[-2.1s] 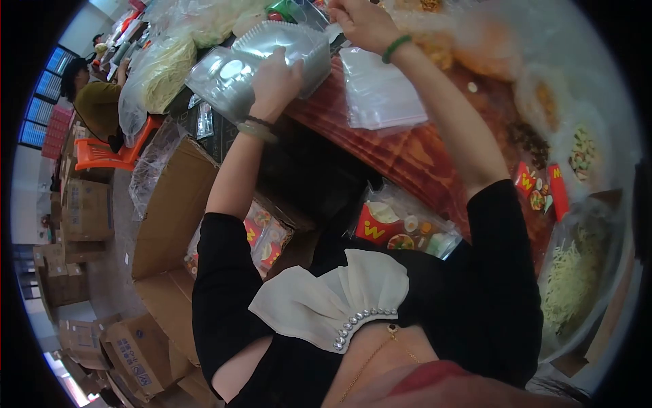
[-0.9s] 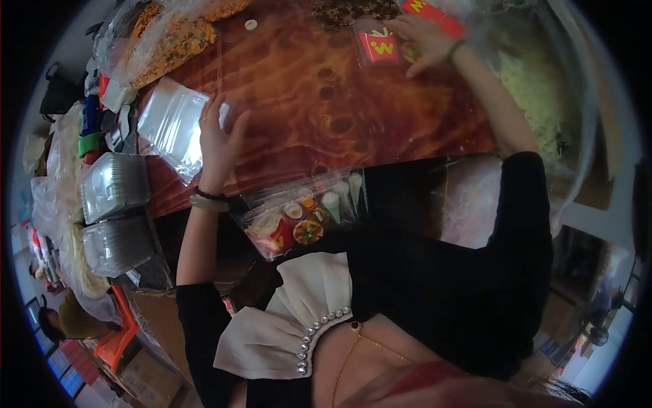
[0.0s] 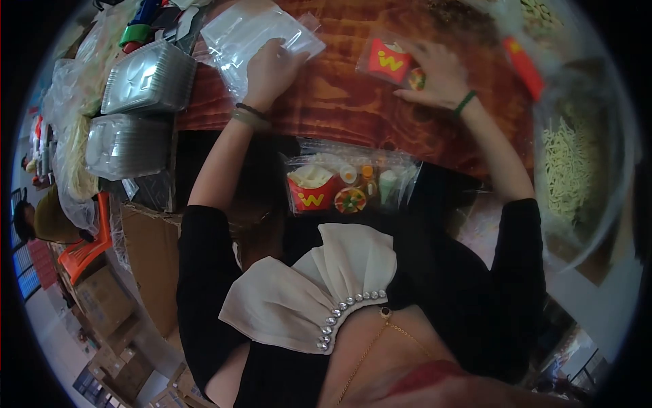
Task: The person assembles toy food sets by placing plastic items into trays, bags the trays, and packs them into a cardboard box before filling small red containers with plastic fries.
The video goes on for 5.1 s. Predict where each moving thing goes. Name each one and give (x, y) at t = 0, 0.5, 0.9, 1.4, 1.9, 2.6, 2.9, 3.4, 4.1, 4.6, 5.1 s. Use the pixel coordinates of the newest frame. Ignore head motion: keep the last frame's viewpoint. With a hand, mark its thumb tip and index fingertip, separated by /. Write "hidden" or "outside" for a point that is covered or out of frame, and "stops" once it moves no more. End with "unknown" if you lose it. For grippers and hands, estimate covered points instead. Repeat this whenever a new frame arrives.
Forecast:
clear tray of toy food: (399, 66) (364, 78) (377, 77) (369, 78) (370, 68) (360, 66) (368, 72) (381, 110) (334, 175) (336, 172) (331, 180)
clear plastic lid: (397, 63) (362, 75) (375, 75) (367, 75) (369, 66) (359, 64) (368, 72) hidden hidden hidden hidden
clear plastic bag: (261, 43) (262, 47) (267, 46) (270, 48) (284, 49) (316, 51) (353, 63) (382, 103) (333, 154) (334, 155) (332, 173)
left hand: (300, 50)/(284, 46) (314, 59)/(302, 52) (311, 52)/(301, 45) (315, 59)/(310, 50) (333, 66)/(335, 58) (346, 71)/(348, 59) (378, 81)/(391, 68) (390, 117)/(445, 90) (294, 100)/(305, 87) (286, 109)/(298, 94) (271, 144)/(280, 119)
right hand: (401, 91)/(403, 44) (377, 104)/(357, 53) (390, 103)/(370, 54) (384, 98)/(359, 53) (377, 89)/(361, 39) (367, 92)/(364, 34) (414, 102)/(403, 72) (414, 94)/(412, 71) (292, 93)/(290, 80) (439, 2)/(424, 6) (386, 131)/(382, 139)

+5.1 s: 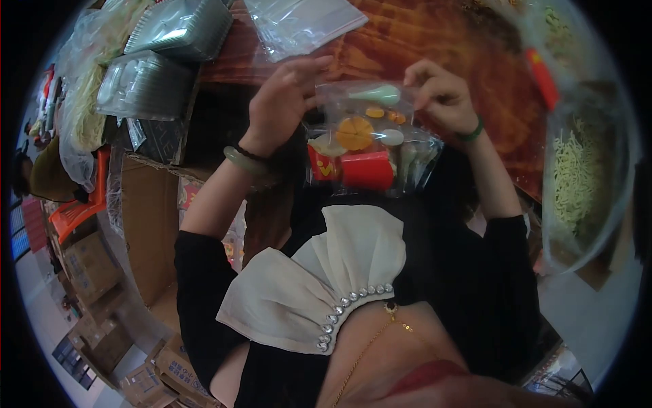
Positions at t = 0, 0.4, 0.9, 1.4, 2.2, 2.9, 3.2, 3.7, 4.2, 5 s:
clear tray of toy food: (367, 136) (369, 128) (380, 130) (369, 176) (376, 182) (373, 165) (364, 160) (332, 103) (146, 232) (175, 296)
clear plastic bag: (367, 131) (372, 124) (380, 130) (369, 176) (376, 182) (373, 165) (364, 160) (332, 103) (146, 232) (175, 296)
stack of bagged toy food sets: (402, 163) (402, 163) (402, 163) (402, 163) (351, 200) (330, 194) (316, 196) (304, 171) (136, 266) (175, 297)
left hand: (314, 87)/(326, 68) (342, 120)/(352, 77) (311, 152)/(268, 123) (352, 173)/(321, 147) (335, 201)/(297, 179) (347, 195)/(304, 169) (342, 191)/(294, 164) (228, 186)/(159, 159) (147, 236)/(147, 211) (173, 296)/(175, 291)
right hand: (422, 100)/(420, 105) (459, 91)/(443, 89) (426, 163)/(409, 136) (389, 191)/(384, 144) (405, 160)/(396, 136) (374, 183)/(366, 157) (358, 187)/(348, 166) (373, 87)/(356, 92) (136, 214)/(138, 191) (148, 185)/(128, 172)

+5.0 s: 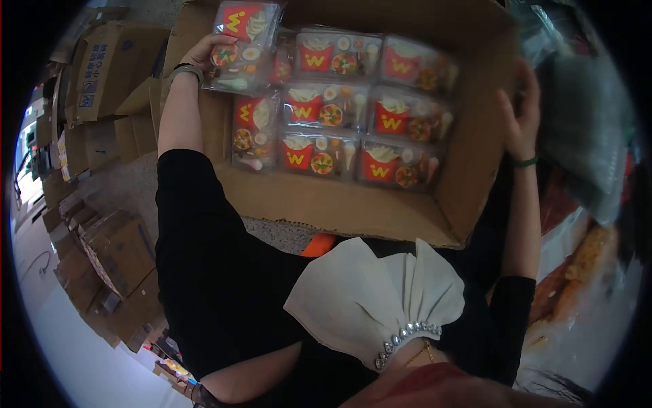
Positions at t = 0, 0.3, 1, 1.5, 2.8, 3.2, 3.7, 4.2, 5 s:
clear tray of toy food: (240, 47) (268, 49) (265, 45) (282, 73) (282, 73) hidden hidden hidden hidden
clear plastic bag: (240, 47) (268, 49) (265, 45) (282, 73) (282, 73) hidden hidden hidden hidden
stack of bagged toy food sets: (247, 53) (269, 54) (266, 51) hidden hidden hidden hidden hidden hidden
clear molded plastic tray: hidden hidden hidden hidden hidden (599, 255) (580, 269) (534, 339) (542, 323)
clear molded plastic tray: hidden hidden hidden hidden hidden (592, 302) (577, 290) (533, 342) (541, 326)
clear molded plastic tray: hidden hidden hidden hidden hidden (597, 223) (579, 241) (538, 314) (542, 298)
clear molded plastic tray: hidden hidden hidden hidden hidden (593, 195) (578, 223) (539, 302) (541, 282)
left hand: (234, 39)/(241, 36) (266, 47)/(259, 50) (275, 48)/(254, 37) (295, 7)/outside unknown
right hand: (501, 91)/(524, 63) (497, 91)/(519, 60) (501, 92)/(525, 68) (596, 170)/(612, 172) (630, 201)/(628, 195) (582, 313)/(589, 314) (563, 253)/(566, 255) (525, 327)/(526, 318) (531, 318)/(531, 310)

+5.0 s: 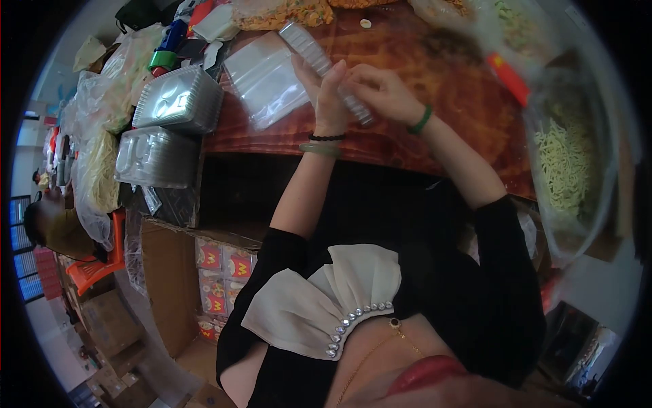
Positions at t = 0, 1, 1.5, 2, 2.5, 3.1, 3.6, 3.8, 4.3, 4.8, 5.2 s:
clear molded plastic tray: (328, 71) (355, 66) (464, 72) hidden hidden hidden (483, 99) (496, 116) (499, 89) (515, 92) (515, 92)
clear molded plastic tray: (326, 73) (354, 67) (423, 104) (408, 90) (474, 121) (478, 135) (480, 143) (473, 165) (456, 148) stops
clear molded plastic tray: (325, 74) (341, 74) (386, 98) (385, 88) (345, 88) (366, 106) (337, 62) stops
clear molded plastic tray: (324, 75) (338, 77) (377, 98) (379, 88) (342, 90) (285, 128) (368, 123) (364, 140) stops
left hand: (330, 65)/(308, 51) (341, 66)/(356, 52) (420, 101)/(402, 68) (390, 82)/(405, 68) (343, 93)/(352, 69) (291, 130)/(261, 106) (459, 90)/(442, 60) (501, 122)/(505, 115) (473, 94)/(480, 89) (526, 100)/(536, 84) (525, 103)/(536, 89)
right hand: (349, 84)/(344, 87) (373, 87)/(366, 88) (488, 97)/(482, 94) (429, 100)/(420, 96) (368, 118)/(362, 117) (377, 83)/(377, 78) (527, 154)/(525, 138) (505, 163)/(507, 156) (511, 115)/(522, 112) (528, 101)/(526, 100) (537, 108)/(537, 108)

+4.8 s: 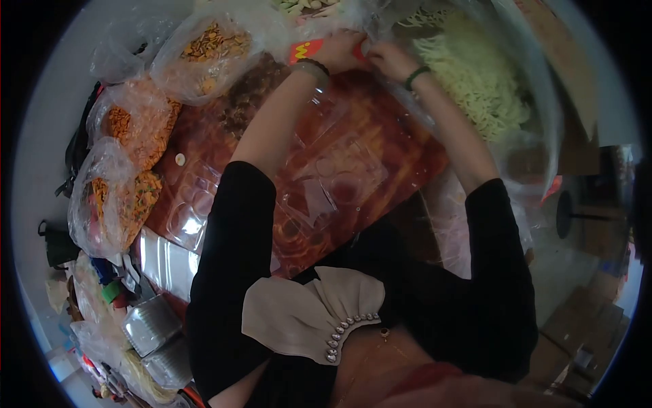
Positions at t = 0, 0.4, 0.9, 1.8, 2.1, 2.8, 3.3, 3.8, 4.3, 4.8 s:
red fries carton: (359, 51) (369, 49) (402, 40) (427, 95) (426, 91) (440, 79) (432, 76) (433, 77) (423, 65) (435, 84)
handful of plastic fries: hidden hidden hidden hidden (442, 55) (446, 49) (432, 50) (432, 53) (426, 50) (442, 71)
left hand: (368, 60)/(363, 29) (369, 65)/(368, 34) (403, 39)/(399, 37) (425, 93)/(421, 92) (424, 89)/(421, 89) (443, 78)/(438, 75) (437, 81)/(430, 67) (437, 83)/(432, 68) (424, 71)/(420, 56) (433, 92)/(431, 73)
right hand: (370, 59)/(369, 58) (386, 55)/(387, 53) (455, 69)/(470, 71) (458, 80)/(468, 69) (443, 72)/(455, 56) (454, 57)/(455, 44) (443, 70)/(436, 59) (441, 66)/(434, 58) (447, 42)/(445, 35) (440, 51)/(435, 59)

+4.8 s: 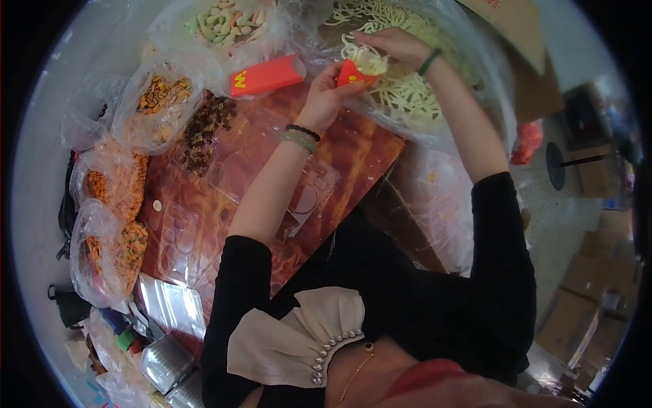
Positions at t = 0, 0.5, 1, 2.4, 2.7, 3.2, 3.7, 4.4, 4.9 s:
red fries carton: (359, 73) (354, 67) (354, 71) (344, 81) (326, 83) (293, 111) (232, 142) (212, 171) (235, 180)
handful of plastic fries: (365, 58) (355, 54) (352, 54) (344, 64) (324, 64) (287, 94) (227, 128) (201, 156) (225, 169)
left hand: (360, 81)/(355, 64) (355, 76)/(352, 64) (356, 75)/(352, 63) (339, 84)/(341, 71) (333, 88)/(330, 74) (299, 117)/(295, 101) (236, 153)/(226, 131) (216, 176)/(209, 160) (246, 192)/(198, 163)
right hand: (356, 39)/(357, 49) (355, 38)/(347, 29) (350, 46)/(339, 31) (353, 55)/(346, 46) (341, 78)/(333, 72) (304, 100)/(297, 96) (246, 112)/(242, 103) (216, 154)/(212, 148) (232, 171)/(227, 167)

